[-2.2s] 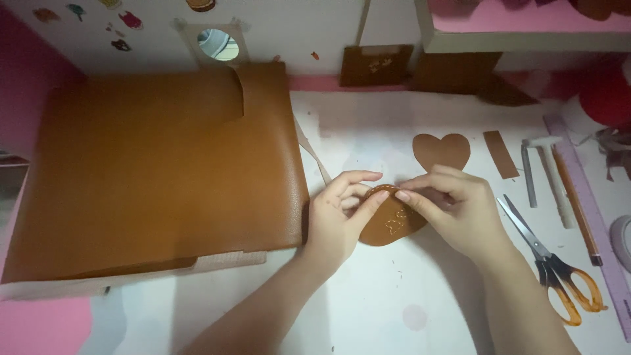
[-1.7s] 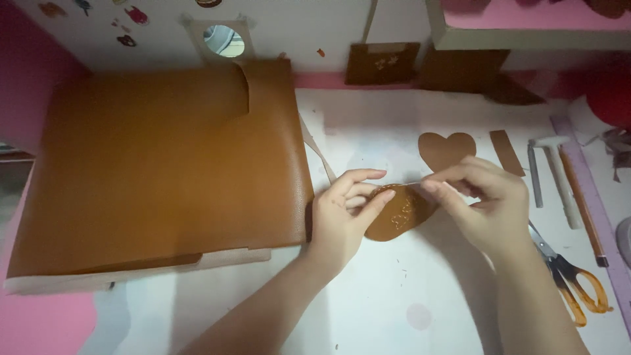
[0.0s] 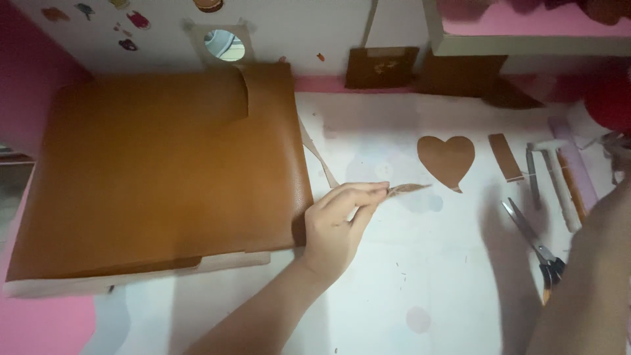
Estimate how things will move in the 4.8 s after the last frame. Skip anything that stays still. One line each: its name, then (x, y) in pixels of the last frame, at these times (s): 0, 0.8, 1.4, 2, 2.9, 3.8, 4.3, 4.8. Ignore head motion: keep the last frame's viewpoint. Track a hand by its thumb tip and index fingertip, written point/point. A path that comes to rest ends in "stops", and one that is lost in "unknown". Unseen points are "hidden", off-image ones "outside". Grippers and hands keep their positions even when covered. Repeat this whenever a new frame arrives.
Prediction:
brown leather heart with stitched designs: (399, 190) (396, 188) (377, 200) (389, 209) (387, 219) (390, 220) (391, 213) (400, 194)
sewing needle with thread: hidden (412, 192) (412, 186) (412, 181) (392, 198) (396, 198) (399, 200) (401, 198)
left hand: (378, 198)/(381, 204) (376, 197)/(383, 202) (365, 185)/(354, 154) (379, 187)/(383, 179) (384, 192)/(381, 190) (385, 195)/(389, 186) (386, 202)/(387, 195) (393, 205)/(395, 205)
right hand: (616, 155)/(619, 162) (424, 194)/(428, 196) (478, 180)/(507, 140) (423, 191)/(428, 199) (407, 207)/(405, 211) (411, 204)/(414, 211) (412, 205)/(411, 209) (408, 204)/(402, 205)

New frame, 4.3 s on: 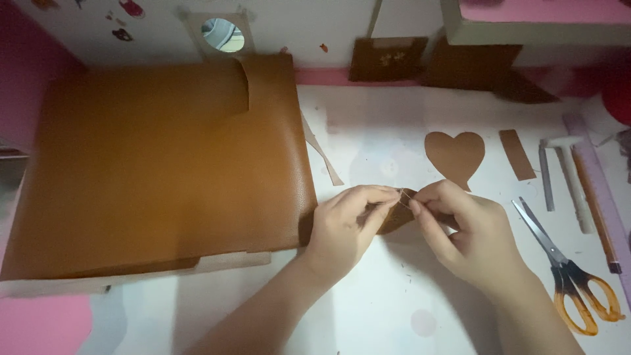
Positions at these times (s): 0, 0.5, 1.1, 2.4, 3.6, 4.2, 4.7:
brown leather heart with stitched designs: (397, 215) (407, 196) (392, 187) (387, 189) (407, 233) stops
sewing needle with thread: (405, 202) (408, 200) (398, 196) hidden (468, 173) (422, 193) (445, 177)
left hand: (391, 204)/(393, 197) (400, 209)/(401, 208) (376, 189)/(385, 189) (369, 178)/(369, 175) (399, 201)/(402, 194) (404, 204)/(407, 199) (402, 205)/(404, 198)
right hand: (420, 208)/(418, 212) (415, 207)/(409, 208) (407, 211)/(403, 214) outside (491, 167)/(488, 173) (436, 189)/(431, 199) (461, 175)/(456, 177)

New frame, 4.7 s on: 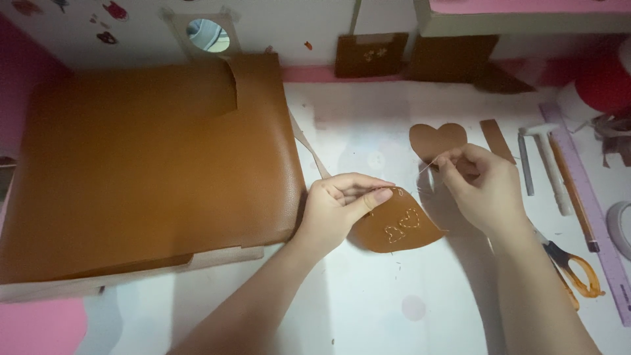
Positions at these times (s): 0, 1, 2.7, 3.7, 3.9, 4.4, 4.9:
brown leather heart with stitched designs: (393, 223) (392, 223) (353, 193) (390, 231) (393, 229) (392, 217) (383, 226)
sewing needle with thread: (429, 166) (410, 184) hidden (396, 197) (395, 197) (390, 199) (386, 200)
left hand: (388, 193)/(389, 187) (389, 193)/(390, 189) (330, 163)/(327, 153) (377, 199)/(385, 194) (378, 204)/(386, 201) (375, 206)/(384, 194) (372, 202)/(377, 194)
right hand: (443, 163)/(439, 166) (420, 181)/(420, 180) outside (399, 201)/(399, 209) (416, 193)/(406, 183) (441, 208)/(435, 199) (402, 213)/(402, 213)

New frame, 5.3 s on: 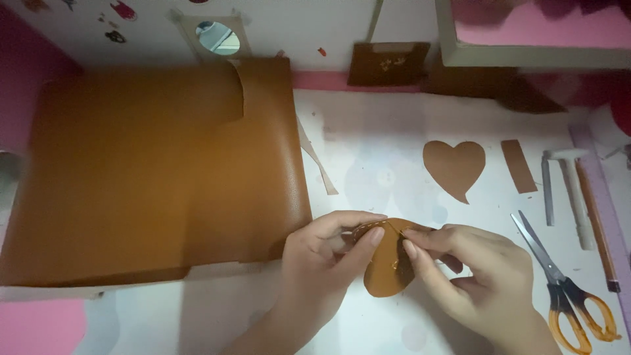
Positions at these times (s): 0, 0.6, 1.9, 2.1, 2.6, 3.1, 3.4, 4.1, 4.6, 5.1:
brown leather heart with stitched designs: (389, 258) (387, 253) (388, 226) (367, 203) (379, 218) (381, 219) (397, 241) (378, 283) (385, 281) (377, 269)
sewing needle with thread: (395, 229) (395, 230) (391, 236) (404, 231) (408, 237) (410, 241) (409, 241) (393, 236) (394, 230) hidden
left hand: (377, 234)/(384, 223) (377, 233)/(380, 227) (374, 248)/(380, 235) (357, 234)/(363, 223) (386, 248)/(387, 255) (387, 252)/(387, 259) (378, 252)/(393, 250) (382, 243)/(384, 240) (383, 243)/(385, 231) (372, 230)/(374, 216)
right hand: (412, 244)/(413, 247) (414, 245)/(409, 246) (406, 251)/(404, 254) (418, 245)/(412, 238) (451, 219)/(421, 235) (455, 223)/(423, 240) (443, 221)/(419, 239) (398, 237)/(399, 241) (394, 236)/(393, 233) (389, 233)/(380, 224)

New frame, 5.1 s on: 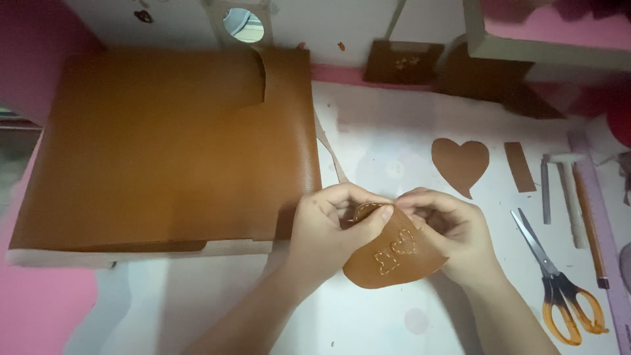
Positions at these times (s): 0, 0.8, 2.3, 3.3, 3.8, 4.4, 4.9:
brown leather heart with stitched designs: (392, 249) (396, 257) (402, 235) (401, 242) (403, 252) (404, 254) (400, 249)
left hand: (390, 212)/(391, 200) (393, 218)/(394, 208) (390, 212)/(397, 196) (394, 212)/(401, 204) (399, 217)/(401, 208) (400, 218)/(402, 208) (396, 215)/(395, 204)
right hand: (401, 220)/(393, 211) (401, 221)/(398, 218) (445, 191)/(437, 188) (426, 204)/(414, 198) (412, 216)/(407, 212) (416, 218)/(410, 212) (419, 206)/(413, 204)

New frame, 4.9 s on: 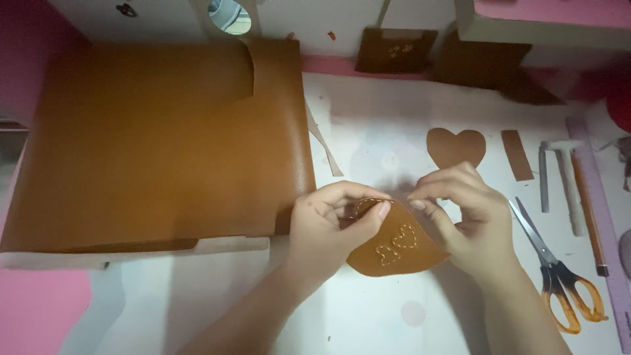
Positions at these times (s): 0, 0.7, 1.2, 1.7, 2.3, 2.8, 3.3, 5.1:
brown leather heart with stitched designs: (392, 243) (395, 242) (393, 248) (397, 252) (406, 248) (401, 241) (397, 241) (387, 205)
left hand: (388, 208)/(387, 197) (389, 208)/(388, 199) (391, 212)/(389, 204) (394, 216)/(393, 208) (397, 212)/(395, 203) (387, 204)/(386, 197) (386, 206)/(383, 198) (369, 178)/(370, 168)
right hand: (413, 198)/(406, 196) (408, 208)/(401, 203) (405, 209)/(399, 206) (407, 214)/(402, 213) (403, 218)/(401, 214) (395, 224)/(392, 207) (411, 199)/(403, 194) (627, 188)/(628, 190)

